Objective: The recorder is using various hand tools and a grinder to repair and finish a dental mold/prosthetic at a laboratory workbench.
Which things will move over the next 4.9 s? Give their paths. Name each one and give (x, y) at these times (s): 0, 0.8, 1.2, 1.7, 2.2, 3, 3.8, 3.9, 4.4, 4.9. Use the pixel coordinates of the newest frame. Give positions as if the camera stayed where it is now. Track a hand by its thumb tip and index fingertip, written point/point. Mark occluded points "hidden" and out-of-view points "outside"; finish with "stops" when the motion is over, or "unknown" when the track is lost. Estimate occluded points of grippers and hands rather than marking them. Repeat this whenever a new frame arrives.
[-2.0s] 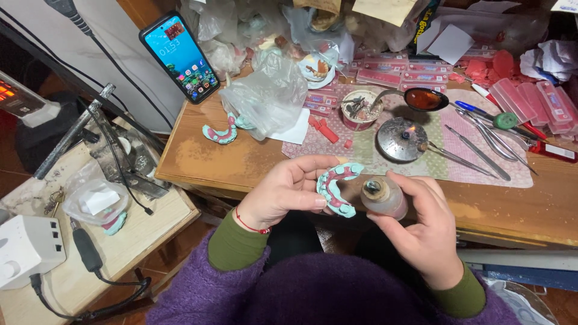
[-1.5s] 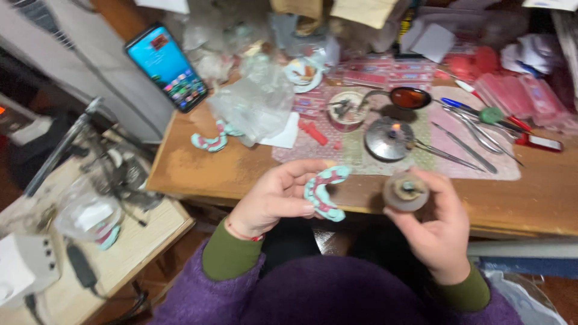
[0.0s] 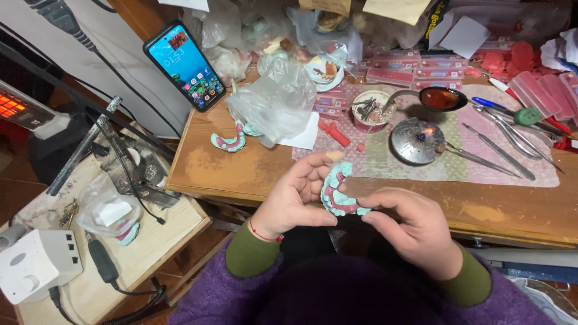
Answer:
teal dental model with pink wax: (339, 191) (328, 193) (329, 196) (331, 198) (336, 185) (338, 180) (339, 180) (339, 180) (334, 182) (336, 194)
left hand: (332, 220)/(336, 157) (331, 222)/(335, 161) (330, 224)/(338, 165) (332, 227)/(339, 168) (346, 205)/(323, 160) (340, 194)/(325, 165) (346, 195)/(327, 169) (345, 195)/(327, 169) (341, 198)/(319, 168) (341, 219)/(323, 162)
right hand: (368, 217)/(368, 201) (354, 222)/(352, 212) (353, 223)/(354, 217) (352, 219)/(351, 210) (338, 215)/(365, 198) (340, 196)/(368, 199) (340, 193)/(372, 196) (340, 194)/(373, 197) (341, 196)/(373, 195) (365, 207)/(383, 205)

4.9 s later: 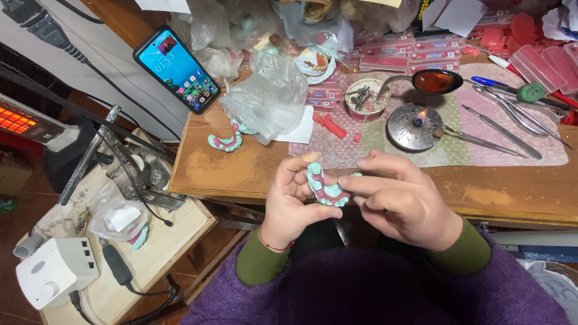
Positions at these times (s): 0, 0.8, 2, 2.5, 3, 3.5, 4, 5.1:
teal dental model with pink wax: (328, 188) (330, 191) (340, 194) (341, 196) (350, 194) (351, 198) (354, 179) (348, 192)
left hand: (336, 213)/(315, 157) (339, 218)/(326, 160) (346, 220)/(322, 167) (355, 222)/(316, 171) (349, 214)/(319, 165) (344, 212)/(317, 176) (339, 204)/(343, 179) (327, 211)/(321, 181)
right hand: (358, 199)/(373, 196) (357, 202)/(363, 202) (362, 205)/(377, 200) (358, 210)/(358, 169) (368, 212)/(374, 172) (370, 213)/(374, 167) (369, 192)/(360, 153) (373, 199)/(366, 158)

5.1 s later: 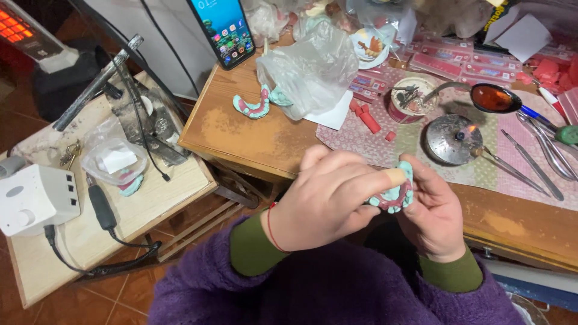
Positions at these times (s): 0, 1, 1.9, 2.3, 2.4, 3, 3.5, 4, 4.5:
teal dental model with pink wax: (395, 191) (389, 207) (388, 216) (393, 217) (397, 217) (401, 208) (396, 214) (397, 207) (402, 196)
left hand: (377, 207)/(396, 175) (366, 206)/(408, 170) (353, 218)/(394, 190) (358, 221)/(390, 193) (365, 219)/(387, 194) (381, 221)/(388, 206) (378, 218)/(387, 193) (378, 217)/(382, 201) (380, 215)/(386, 196)
right hand: (409, 203)/(409, 160) (403, 220)/(403, 177) (404, 228)/(401, 188) (407, 220)/(404, 183) (409, 219)/(411, 180) (411, 219)/(417, 176) (406, 215)/(410, 175) (407, 213)/(407, 172) (409, 217)/(419, 165)

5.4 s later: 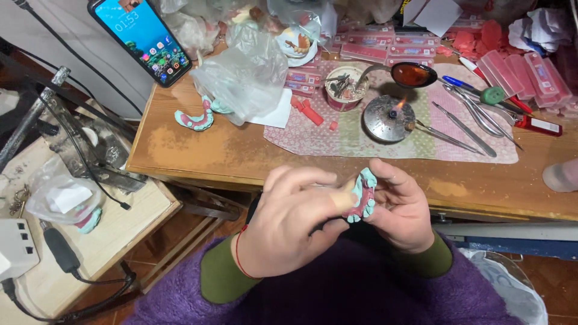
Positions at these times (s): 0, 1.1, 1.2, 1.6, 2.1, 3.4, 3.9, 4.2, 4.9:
teal dental model with pink wax: (363, 196) (360, 199) (360, 200) (360, 201) (366, 199) (368, 208) (365, 217) (363, 221) (361, 212)
left hand: (346, 222)/(347, 191) (343, 224)/(342, 217) (343, 222)/(339, 218) (344, 223)/(340, 218) (343, 235)/(343, 226) (338, 223)/(338, 215) (340, 223)/(341, 215) (343, 222)/(343, 215) (344, 237)/(323, 156)
right hand: (369, 215)/(374, 165) (371, 221)/(367, 166) (372, 221)/(367, 167) (375, 222)/(366, 166) (377, 219)/(369, 165) (381, 223)/(391, 173) (373, 231)/(388, 186) (366, 236)/(385, 195) (348, 234)/(402, 217)

